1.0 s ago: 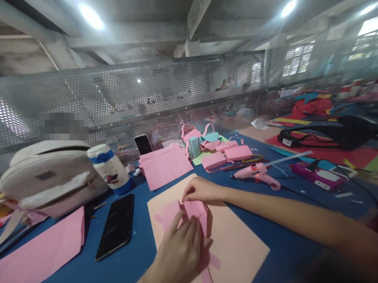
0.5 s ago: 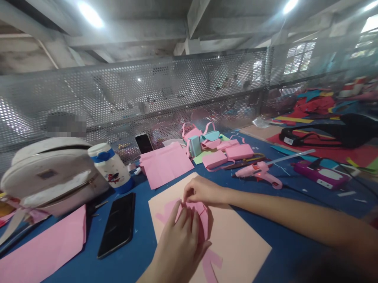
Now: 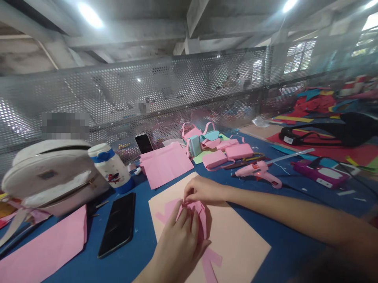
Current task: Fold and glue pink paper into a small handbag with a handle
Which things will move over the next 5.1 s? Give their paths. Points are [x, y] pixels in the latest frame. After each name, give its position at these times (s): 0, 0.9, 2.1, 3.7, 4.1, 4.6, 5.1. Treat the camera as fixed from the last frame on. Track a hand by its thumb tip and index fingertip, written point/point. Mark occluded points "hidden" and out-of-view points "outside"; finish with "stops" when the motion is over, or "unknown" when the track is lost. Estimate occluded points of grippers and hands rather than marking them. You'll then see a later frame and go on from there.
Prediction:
pink hot glue gun: [257, 171] [257, 171] [257, 171] [238, 168] [197, 180] [190, 182] [190, 181]
left hand: [211, 236]/[200, 210] [213, 237]/[197, 211] [208, 235]/[202, 227] [207, 235]/[200, 220] stops
right hand: [189, 198]/[185, 202] [194, 205]/[194, 211] [191, 202]/[192, 202] [239, 178]/[239, 176] [202, 189]/[209, 191] [194, 189]/[206, 189] [194, 187]/[210, 189]

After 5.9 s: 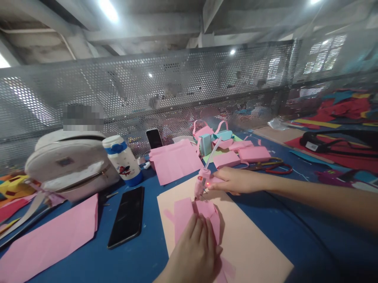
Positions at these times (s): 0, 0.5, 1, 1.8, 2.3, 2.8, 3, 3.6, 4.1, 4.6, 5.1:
pink hot glue gun: [204, 181] [206, 179] [206, 177] [207, 179] [208, 177] [211, 170] [229, 162] [258, 170] [286, 179] stops
right hand: [207, 188]/[216, 191] [210, 187]/[224, 189] [211, 185]/[222, 185] [211, 187]/[222, 188] [212, 185]/[222, 188] [213, 172]/[221, 184] [231, 168]/[240, 180] unknown

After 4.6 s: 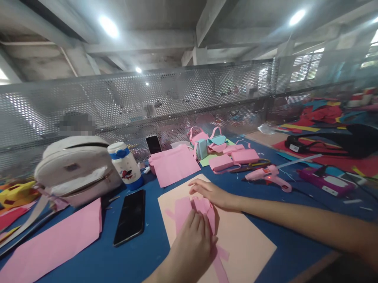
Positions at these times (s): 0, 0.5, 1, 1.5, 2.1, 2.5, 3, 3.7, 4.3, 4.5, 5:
pink paper handbag with strap: [193, 209] [194, 210] [194, 209] [194, 210] [194, 210] [194, 210] [194, 210] [194, 209] [198, 220] [195, 220] [198, 215]
left hand: [215, 233]/[209, 221] [216, 233]/[209, 218] [215, 233]/[210, 217] [214, 232]/[209, 218] [214, 232]/[209, 219] [215, 232]/[209, 218] [216, 232]/[209, 220] [214, 233]/[209, 219] [204, 245]/[202, 192] [190, 254]/[192, 186] [196, 238]/[201, 186]
right hand: [193, 185]/[188, 187] [197, 184]/[192, 189] [197, 187]/[192, 191] [196, 193]/[191, 195] [196, 195]/[192, 198] [197, 195]/[193, 198] [197, 194]/[195, 200] [200, 188]/[197, 190] [200, 187]/[199, 190] [199, 186]/[200, 190] [198, 183]/[200, 194]

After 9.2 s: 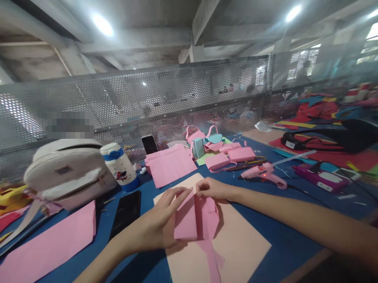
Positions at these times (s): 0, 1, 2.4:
left hand: [182, 240]/[193, 189] [181, 242]/[193, 190] [193, 248]/[180, 184]

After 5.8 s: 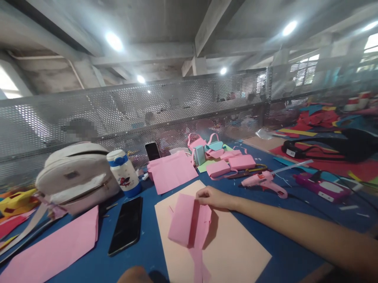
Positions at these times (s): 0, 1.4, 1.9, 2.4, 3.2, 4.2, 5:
pink paper handbag with strap: [188, 222] [188, 221] [189, 218] [190, 220] [174, 198] [162, 189] [161, 190]
right hand: [193, 202]/[201, 205] [194, 204]/[202, 206] [194, 202]/[203, 204] [195, 196]/[199, 205] [195, 189]/[195, 191] [194, 204]/[186, 201] [193, 212]/[193, 212]

